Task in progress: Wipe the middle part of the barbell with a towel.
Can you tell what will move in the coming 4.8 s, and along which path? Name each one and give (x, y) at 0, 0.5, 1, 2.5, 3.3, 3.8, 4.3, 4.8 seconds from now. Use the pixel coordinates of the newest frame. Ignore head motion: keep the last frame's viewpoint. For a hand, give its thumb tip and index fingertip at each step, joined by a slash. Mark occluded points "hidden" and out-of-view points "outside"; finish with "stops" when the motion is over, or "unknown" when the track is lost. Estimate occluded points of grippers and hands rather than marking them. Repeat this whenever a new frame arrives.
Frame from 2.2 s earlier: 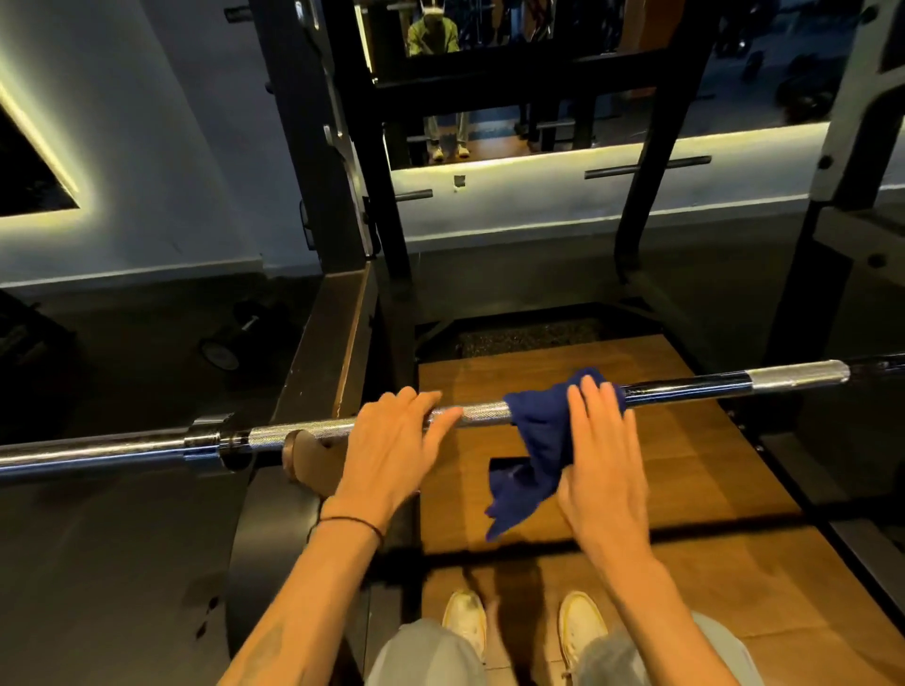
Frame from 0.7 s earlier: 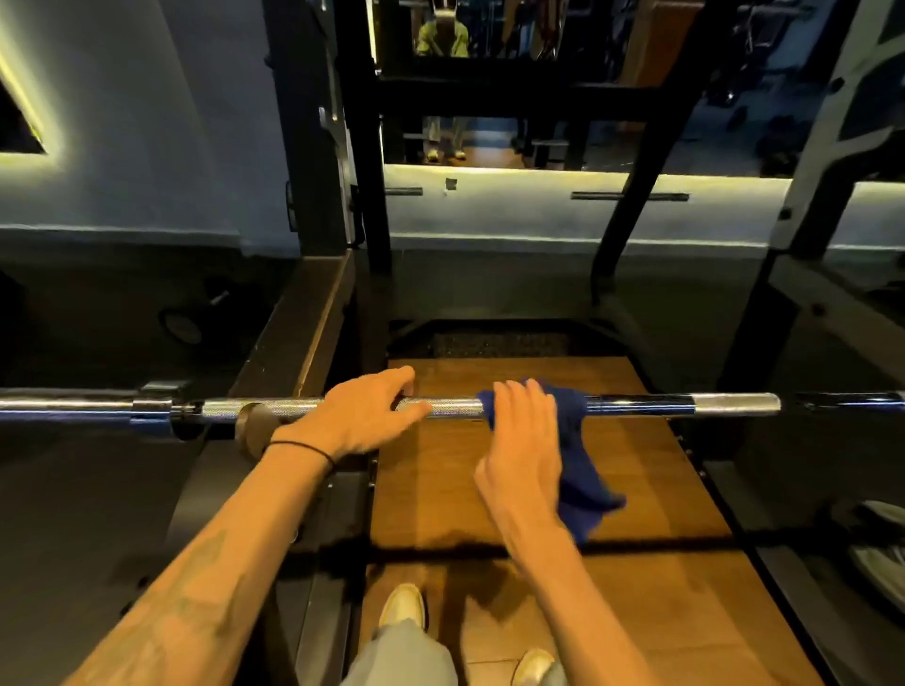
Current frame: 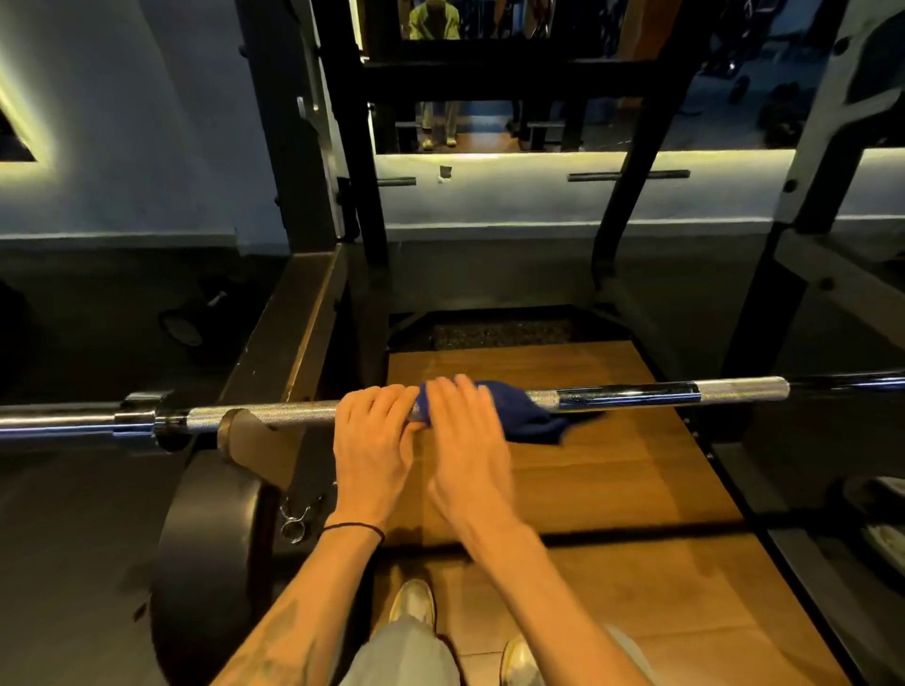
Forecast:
dark blue towel: (515, 412) (589, 444) (535, 415) (452, 407) (535, 438) (533, 423) (559, 422) (564, 439)
left hand: (420, 415)/(415, 394) (442, 408)/(427, 382) (442, 409)/(420, 398) (419, 424)/(423, 405) (460, 406)/(436, 394) (455, 421)/(439, 397) (487, 400)/(458, 400) (491, 406)/(466, 393)
right hand: (440, 477)/(443, 399) (497, 467)/(500, 395) (554, 448)/(561, 380) (479, 466)/(458, 391) (556, 446)/(569, 380) (566, 458)/(566, 385) (586, 450)/(585, 381) (602, 440)/(596, 381)

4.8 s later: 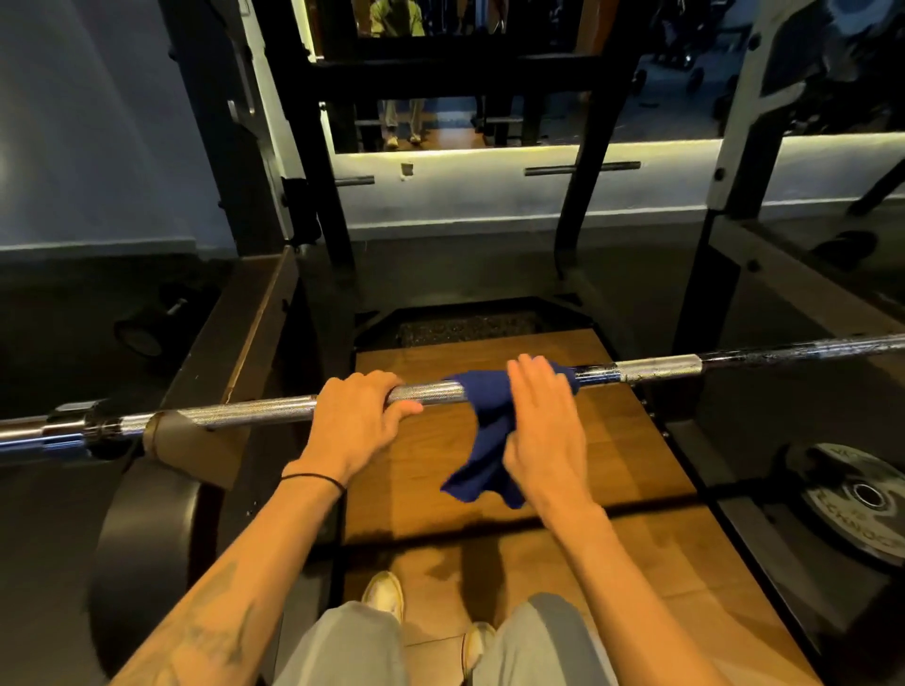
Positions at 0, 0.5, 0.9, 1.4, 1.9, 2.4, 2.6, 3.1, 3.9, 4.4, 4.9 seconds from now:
dark blue towel: (495, 421) (499, 412) (504, 396) (474, 416) (492, 396) (533, 396) (540, 402) (508, 418) (598, 392) (599, 385) (556, 399)
left hand: (422, 395)/(402, 384) (435, 386)/(408, 384) (439, 370)/(434, 373) (454, 409)/(434, 374) (464, 398)/(442, 385) (447, 400)/(435, 361) (455, 400)/(435, 363) (473, 400)/(436, 389) (496, 392)/(467, 383) (489, 400)/(469, 378) (501, 391)/(466, 372)
right hand: (530, 421)/(522, 365) (533, 434)/(532, 364) (470, 450)/(463, 375) (505, 448)/(483, 374) (515, 452)/(496, 372) (480, 437)/(469, 367) (569, 414)/(571, 360) (539, 445)/(531, 372) (524, 422)/(534, 351) (535, 424)/(560, 356) (543, 431)/(564, 354)

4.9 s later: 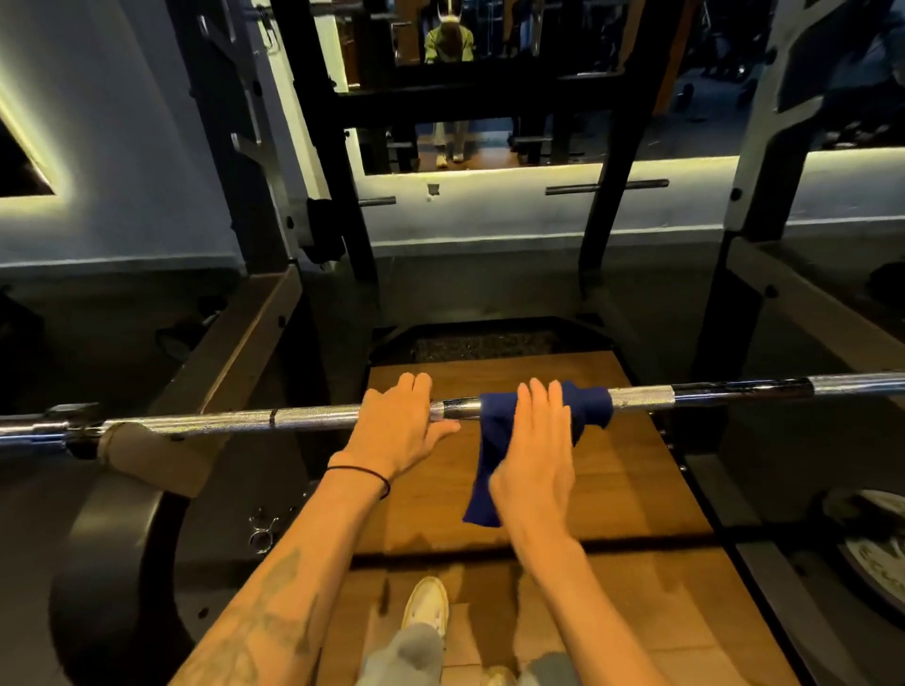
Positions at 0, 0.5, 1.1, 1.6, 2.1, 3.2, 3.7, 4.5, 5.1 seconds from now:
dark blue towel: (518, 427) (569, 424) (600, 424) (602, 422) (602, 416) (630, 417) (561, 440) (605, 432) (618, 427)
left hand: (460, 416)/(428, 394) (468, 410)/(437, 407) (451, 428)/(442, 400) (455, 427)/(439, 399) (506, 407)/(462, 418) (489, 417)/(470, 401) (515, 417)/(464, 409) (495, 421)/(476, 386) (520, 400)/(477, 411)
right hand: (504, 460)/(526, 381) (539, 461)/(557, 389) (521, 460)/(530, 400) (537, 432)/(533, 400) (525, 419)/(527, 409) (578, 409)/(592, 387) (570, 405)/(577, 384) (491, 422)/(503, 387) (522, 414)/(526, 386)

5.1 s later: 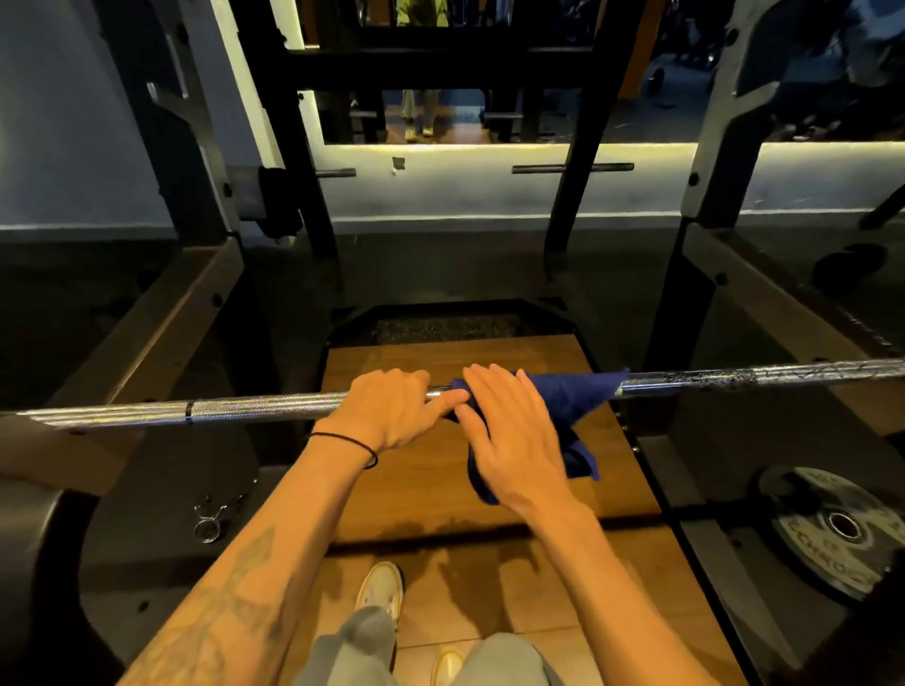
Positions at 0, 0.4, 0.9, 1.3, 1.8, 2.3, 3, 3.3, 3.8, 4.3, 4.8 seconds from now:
dark blue towel: (559, 417) (552, 416) (557, 420) (573, 406) (581, 415) (591, 418) (569, 422) (540, 421) (549, 418) (530, 417) (615, 404)
left hand: (461, 388)/(418, 399) (449, 397)/(430, 400) (455, 403)/(437, 395) (461, 394)/(440, 393) (454, 407)/(443, 388) (465, 400)/(445, 381) (465, 392)/(457, 373) (506, 400)/(454, 398) (471, 403)/(467, 387) (497, 404)/(470, 388) (514, 387)/(473, 400)
right hand: (460, 404)/(468, 373) (435, 410)/(460, 373) (443, 412)/(450, 375) (470, 393)/(495, 370) (481, 388)/(498, 377) (563, 380)/(580, 371) (467, 397)/(470, 390) (556, 393)/(557, 375) (556, 393)/(559, 370) (524, 401)/(525, 377) (556, 387)/(557, 382)

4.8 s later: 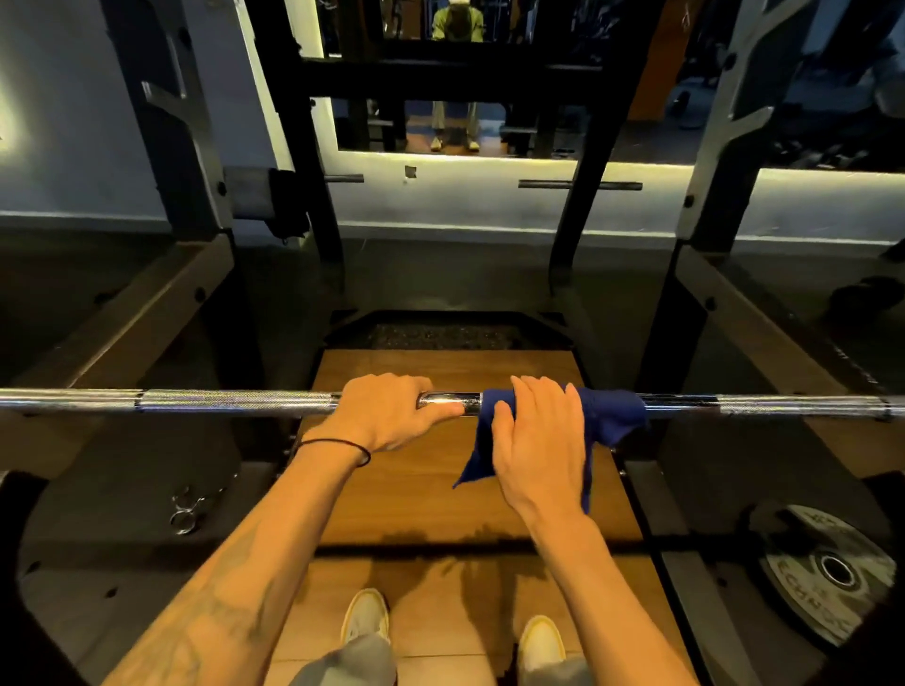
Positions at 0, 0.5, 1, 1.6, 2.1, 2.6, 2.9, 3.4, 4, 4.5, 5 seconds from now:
dark blue towel: (566, 424) (544, 432) (520, 441) (579, 430) (559, 419) (538, 430) (566, 422) (554, 440) (546, 436) (546, 437) (530, 440)
left hand: (463, 400)/(425, 411) (456, 410)/(423, 396) (446, 395)/(427, 396) (429, 372)/(411, 383) (435, 396)/(436, 402) (463, 420)/(435, 398) (487, 420)/(438, 414) (468, 426)/(436, 407) (460, 424)/(445, 393) (458, 368)/(438, 399) (439, 389)/(449, 353)
right hand: (505, 402)/(511, 397) (554, 401)/(560, 395) (539, 402)/(538, 397) (483, 419)/(491, 393) (525, 430)/(534, 398) (539, 456)/(540, 398) (484, 448)/(475, 388) (584, 463)/(580, 401) (568, 461)/(573, 397) (580, 455)/(584, 385) (569, 451)/(570, 387)

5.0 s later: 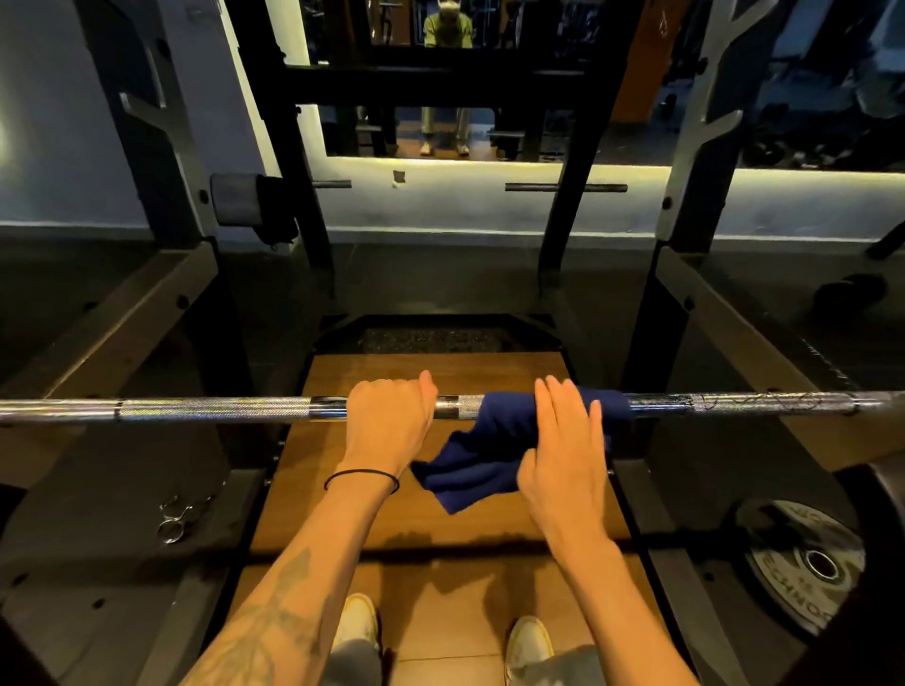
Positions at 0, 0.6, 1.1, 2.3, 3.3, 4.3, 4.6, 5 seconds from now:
dark blue towel: (506, 441) (461, 445) (449, 447) (517, 449) (475, 438) (540, 439) (514, 447) (517, 427)
left hand: (417, 393)/(426, 357) (419, 388)/(418, 379) (419, 394)/(417, 384) (418, 398)/(422, 363) (420, 391)/(415, 383) (421, 400)/(414, 383) (420, 390)/(417, 377) (431, 400)/(420, 404)
right hand: (544, 452)/(545, 388) (508, 466)/(495, 397) (474, 467)/(466, 392) (577, 463)/(579, 395) (516, 450)/(505, 400) (464, 474)/(468, 392) (567, 466)/(571, 394) (477, 460)/(471, 392)

